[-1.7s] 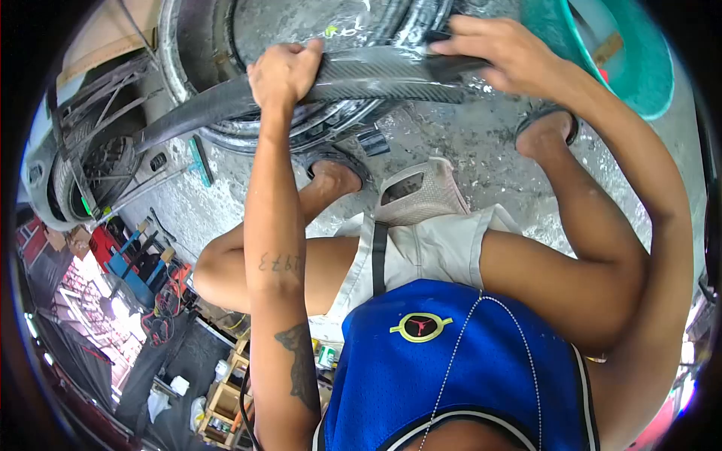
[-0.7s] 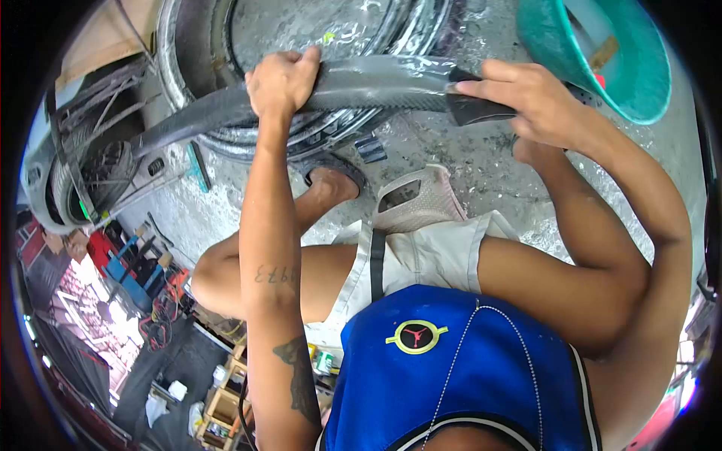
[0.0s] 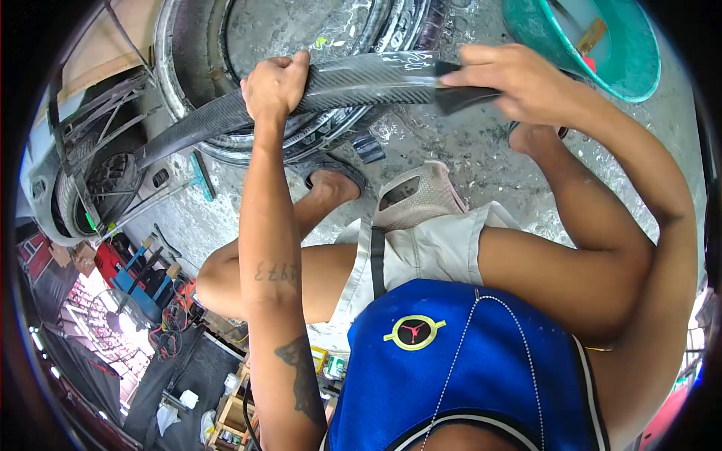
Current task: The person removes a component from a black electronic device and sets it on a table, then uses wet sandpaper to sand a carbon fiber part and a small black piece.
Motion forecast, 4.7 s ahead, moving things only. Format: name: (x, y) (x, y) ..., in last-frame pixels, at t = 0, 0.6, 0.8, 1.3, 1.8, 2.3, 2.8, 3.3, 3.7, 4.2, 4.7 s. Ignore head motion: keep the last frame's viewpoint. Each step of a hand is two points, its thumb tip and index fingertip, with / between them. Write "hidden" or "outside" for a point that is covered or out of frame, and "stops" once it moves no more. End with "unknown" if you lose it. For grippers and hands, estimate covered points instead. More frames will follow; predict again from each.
long curved carbon fiber strip: (229, 112) (232, 113) (233, 113) (230, 117) (235, 113) (238, 110) (252, 96) (246, 95) stops
black sandpaper-wrapped sanding block: (460, 92) (569, 36) (580, 11) (460, 97) (491, 74) (468, 61) (488, 69) (487, 48) (484, 43) (497, 54) (488, 45)
left hand: (303, 50)/(290, 61) (302, 48)/(287, 62) (300, 47)/(286, 62) (334, 102)/(308, 44) (339, 100)/(317, 55) (348, 98)/(317, 57) (335, 100)/(326, 73) (348, 94)/(332, 67) (348, 93)/(330, 67) (347, 95)/(330, 67) (335, 101)/(324, 74)
right hand: (500, 84)/(454, 71) (575, 38)/(573, 34) (596, 21)/(581, 6) (496, 91)/(462, 79) (483, 86)/(488, 66) (447, 73)/(464, 56) (468, 67)/(479, 52) (479, 63)/(485, 44) (475, 54)/(482, 36) stops

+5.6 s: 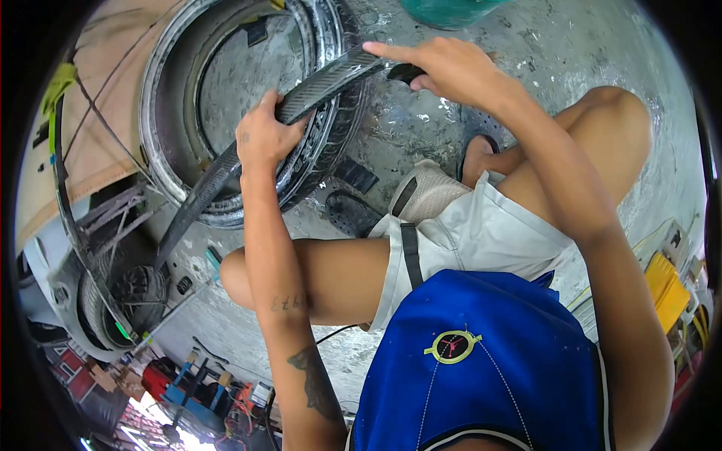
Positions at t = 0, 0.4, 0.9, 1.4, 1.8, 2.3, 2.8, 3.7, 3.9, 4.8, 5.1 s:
black sandpaper-wrapped sanding block: (405, 73) (411, 28) (397, 42) (400, 40) (386, 34) (410, 50) (387, 44) (397, 45) (407, 59) stops
right hand: (422, 80)/(373, 44) (388, 35)/(407, 22) (377, 54)/(379, 54) (375, 47)/(378, 59) (371, 41)/(370, 49) (396, 53)/(395, 58) (378, 52)/(375, 53) (386, 52)/(381, 59) (385, 56)/(384, 64) (380, 53)/(384, 58) (380, 53)/(384, 57)

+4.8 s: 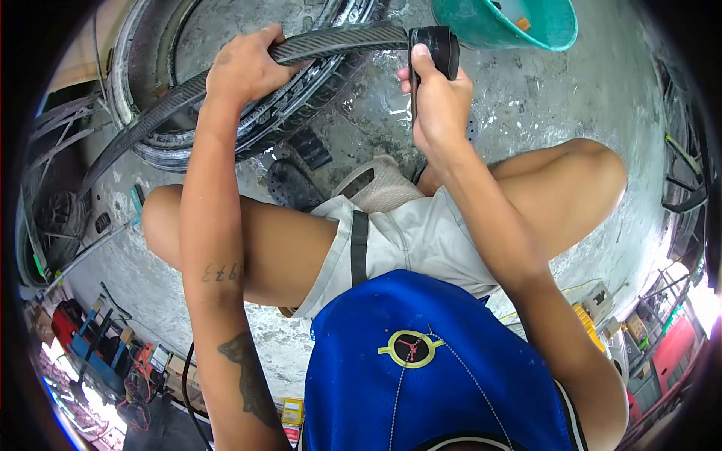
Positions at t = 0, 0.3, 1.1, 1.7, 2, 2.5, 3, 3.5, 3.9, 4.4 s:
long curved carbon fiber strip: (193, 89) (192, 90) (190, 93) (191, 93) (192, 93) (191, 91) (192, 93) (190, 93) (168, 95) (165, 91)
black sandpaper-wrapped sanding block: (434, 53) (434, 52) (426, 29) (425, 27) (423, 26) (436, 43) (424, 27) (437, 40) outside outside
left hand: (304, 57)/(278, 38) (302, 59)/(278, 41) (291, 62)/(276, 45) (288, 63)/(276, 48) (288, 65)/(275, 48) (285, 63)/(273, 44) (292, 64)/(276, 45) (285, 62)/(273, 46) (285, 65)/(250, 68) (283, 58)/(246, 59)
right hand: (414, 36)/(414, 42) (414, 36)/(414, 41) (412, 28)/(410, 34) (412, 28)/(412, 34) (410, 24)/(410, 31) (411, 33)/(411, 35) (407, 27)/(408, 34) (424, 29)/(427, 39) outside outside

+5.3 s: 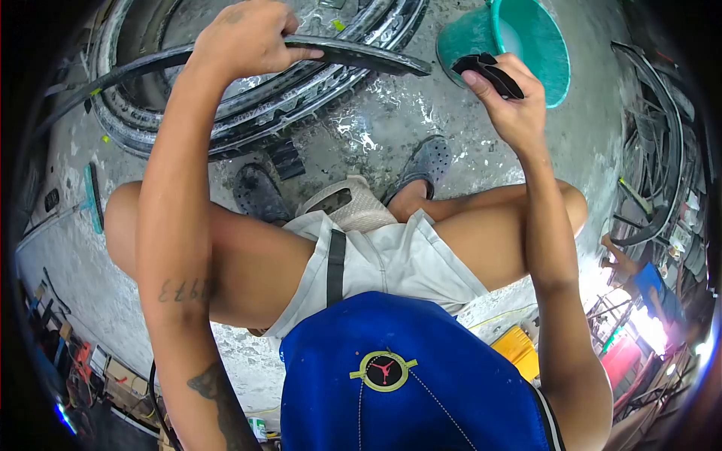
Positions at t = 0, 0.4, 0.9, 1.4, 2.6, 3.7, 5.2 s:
long curved carbon fiber strip: (180, 54) (182, 57) (182, 61) (184, 69) stops
black sandpaper-wrapped sanding block: (490, 74) (454, 75) (431, 68) (466, 88) (430, 75) (466, 123) (448, 78)
left hand: (308, 53)/(277, 37) (311, 53)/(275, 39) (293, 61)/(269, 52) (296, 61)/(279, 49) (285, 66)/(276, 48) (283, 71)/(275, 53) (284, 61)/(282, 48)
right hand: (459, 76)/(468, 70) (420, 76)/(427, 67) (414, 75)/(420, 72) (444, 89)/(448, 82) (424, 105)/(424, 96) (470, 140)/(472, 135) (435, 76)/(429, 84)

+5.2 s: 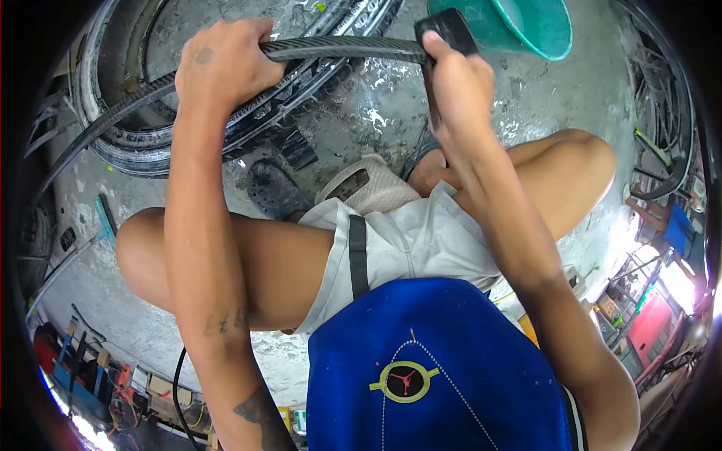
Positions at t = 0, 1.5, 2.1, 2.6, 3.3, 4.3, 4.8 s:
black sandpaper-wrapped sanding block: (446, 37) (449, 56) (444, 52) (491, 43) (449, 40) (405, 127) (428, 39)
left hand: (267, 51)/(262, 39) (269, 72)/(257, 56) (270, 67)/(257, 54) (271, 47)/(259, 37) (300, 40)/(245, 37) (271, 54)/(254, 45) (276, 57)/(258, 48)
right hand: (432, 37)/(427, 47) (428, 46)/(434, 62) (430, 47)/(431, 62) (478, 37)/(475, 49) (422, 36)/(430, 22) (423, 128)/(417, 120) (418, 56)/(430, 40)

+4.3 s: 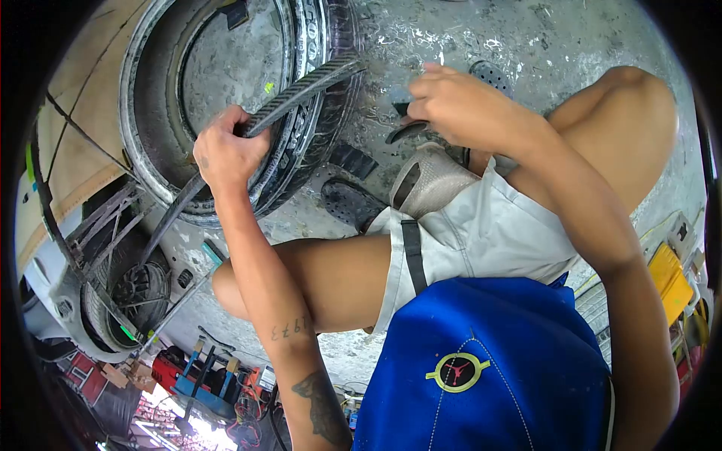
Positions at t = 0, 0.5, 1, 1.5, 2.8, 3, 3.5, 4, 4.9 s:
black sandpaper-wrapped sanding block: (407, 125) (350, 44) (359, 57) (427, 41) (375, 28) (387, 45) (355, 45) (330, 38) (404, 96)
left hand: (260, 120)/(244, 120) (265, 121)/(248, 121) (262, 119)/(246, 118) (265, 119)/(246, 122) (258, 124)/(246, 117) (255, 127)/(244, 117) (257, 131)/(243, 124) (262, 139)/(250, 131) (265, 114)/(242, 121)
right hand: (427, 117)/(417, 112) (356, 64)/(348, 45) (353, 56)/(356, 49) (425, 58)/(418, 40) (358, 35)/(359, 37) (366, 36)/(369, 41) (350, 62)/(345, 41) (333, 61)/(342, 41) (432, 74)/(341, 81)

